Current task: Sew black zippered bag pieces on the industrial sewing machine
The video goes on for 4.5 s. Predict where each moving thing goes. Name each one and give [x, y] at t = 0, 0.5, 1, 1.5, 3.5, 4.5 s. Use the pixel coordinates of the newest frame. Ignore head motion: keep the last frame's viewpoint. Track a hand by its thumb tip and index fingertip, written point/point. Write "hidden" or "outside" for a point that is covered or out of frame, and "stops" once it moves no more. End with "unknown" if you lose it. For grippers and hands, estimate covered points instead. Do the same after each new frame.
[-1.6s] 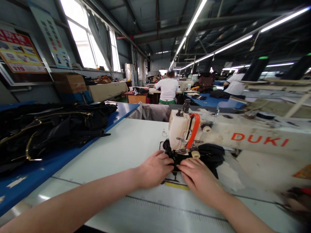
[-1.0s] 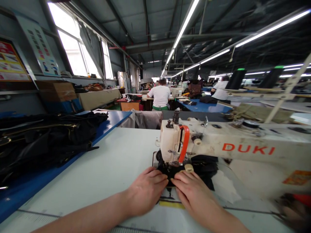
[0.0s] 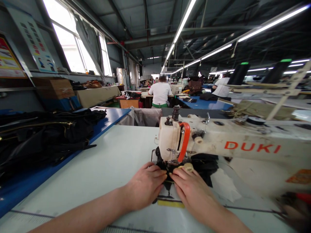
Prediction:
black zippered fabric bag piece: [179, 168] [179, 167] [178, 168] [179, 167] [148, 158] [133, 155]
left hand: [163, 185]/[171, 179] [163, 184]/[171, 176] [164, 183]/[170, 176] [164, 183]/[169, 175] [156, 178]/[156, 177] [144, 154]/[146, 151]
right hand: [177, 182]/[169, 178] [177, 180]/[169, 177] [176, 180]/[168, 173] [177, 181]/[170, 174] [180, 179]/[171, 172] [185, 178]/[176, 174]

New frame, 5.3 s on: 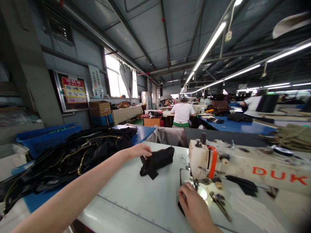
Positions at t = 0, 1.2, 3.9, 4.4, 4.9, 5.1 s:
black zippered fabric bag piece: [157, 161] [138, 207] outside outside [144, 199] [155, 207]
left hand: [154, 158]/[152, 158] [119, 181]/[124, 175] outside [149, 214]/[155, 216] [171, 189]/[175, 191] [185, 199]/[188, 198]

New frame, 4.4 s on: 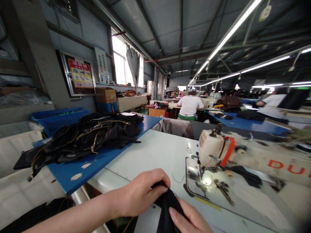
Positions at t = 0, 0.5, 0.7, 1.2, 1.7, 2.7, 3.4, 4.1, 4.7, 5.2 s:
black zippered fabric bag piece: [163, 212] [155, 178] [164, 186] [170, 187] [171, 184] [177, 178] [177, 177] [178, 177] [180, 176] [182, 176]
left hand: [164, 189]/[170, 191] [179, 173]/[183, 175] [192, 183]/[195, 182] [197, 182]/[200, 181] [195, 182]/[198, 176] [199, 173]/[202, 167] [193, 163]/[193, 157] [186, 161]/[183, 162] [186, 153]/[182, 157] [199, 165]/[196, 165]

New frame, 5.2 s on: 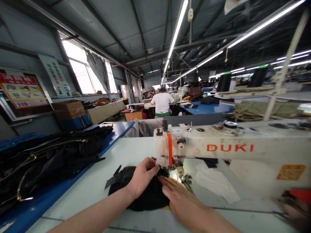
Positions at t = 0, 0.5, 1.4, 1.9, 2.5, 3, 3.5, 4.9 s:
left hand: [158, 167]/[156, 167] [154, 172]/[158, 177] [165, 186]/[167, 185] [165, 186]/[167, 189] [165, 184]/[161, 188] [165, 183]/[162, 186] [167, 185]/[164, 188] [166, 184]/[166, 185]
right hand: [172, 200]/[159, 187] [172, 199]/[160, 186] [179, 218]/[165, 201] [176, 217]/[165, 203] [177, 218]/[165, 202] [178, 216]/[165, 201] stops

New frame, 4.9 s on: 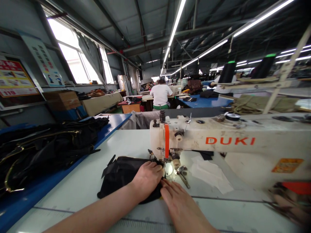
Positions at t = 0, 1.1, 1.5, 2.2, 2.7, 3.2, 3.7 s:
black zippered fabric bag piece: [132, 179] [132, 178] [132, 179] [131, 178] [134, 172] [133, 172] [117, 197]
left hand: [161, 176]/[161, 176] [164, 180]/[161, 182] [158, 182]/[163, 183] [155, 183]/[165, 178] [157, 172]/[164, 169] [158, 169]/[162, 169] [134, 179]/[142, 168]
right hand: [171, 203]/[159, 191] [173, 208]/[158, 197] [173, 184]/[164, 186] [172, 187]/[165, 187] [171, 180]/[165, 180] [174, 181]/[166, 181] [164, 182]/[164, 192]

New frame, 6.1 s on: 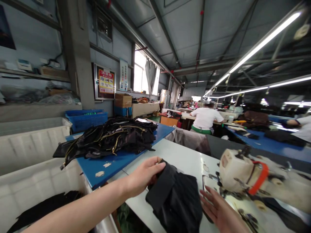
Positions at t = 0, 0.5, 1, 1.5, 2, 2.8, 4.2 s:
black zippered fabric bag piece: [175, 197] [187, 203] [188, 203] [183, 194] [178, 190] [180, 191] [181, 180]
left hand: [168, 166]/[164, 170] [185, 191]/[188, 197] [184, 189]/[192, 197] [182, 189]/[186, 193] unknown
right hand: [209, 188]/[205, 187] [214, 195]/[206, 191] [212, 199]/[211, 207] [215, 215]/[206, 210] [207, 208]/[198, 205] [207, 208]/[201, 210] [211, 201]/[205, 203]

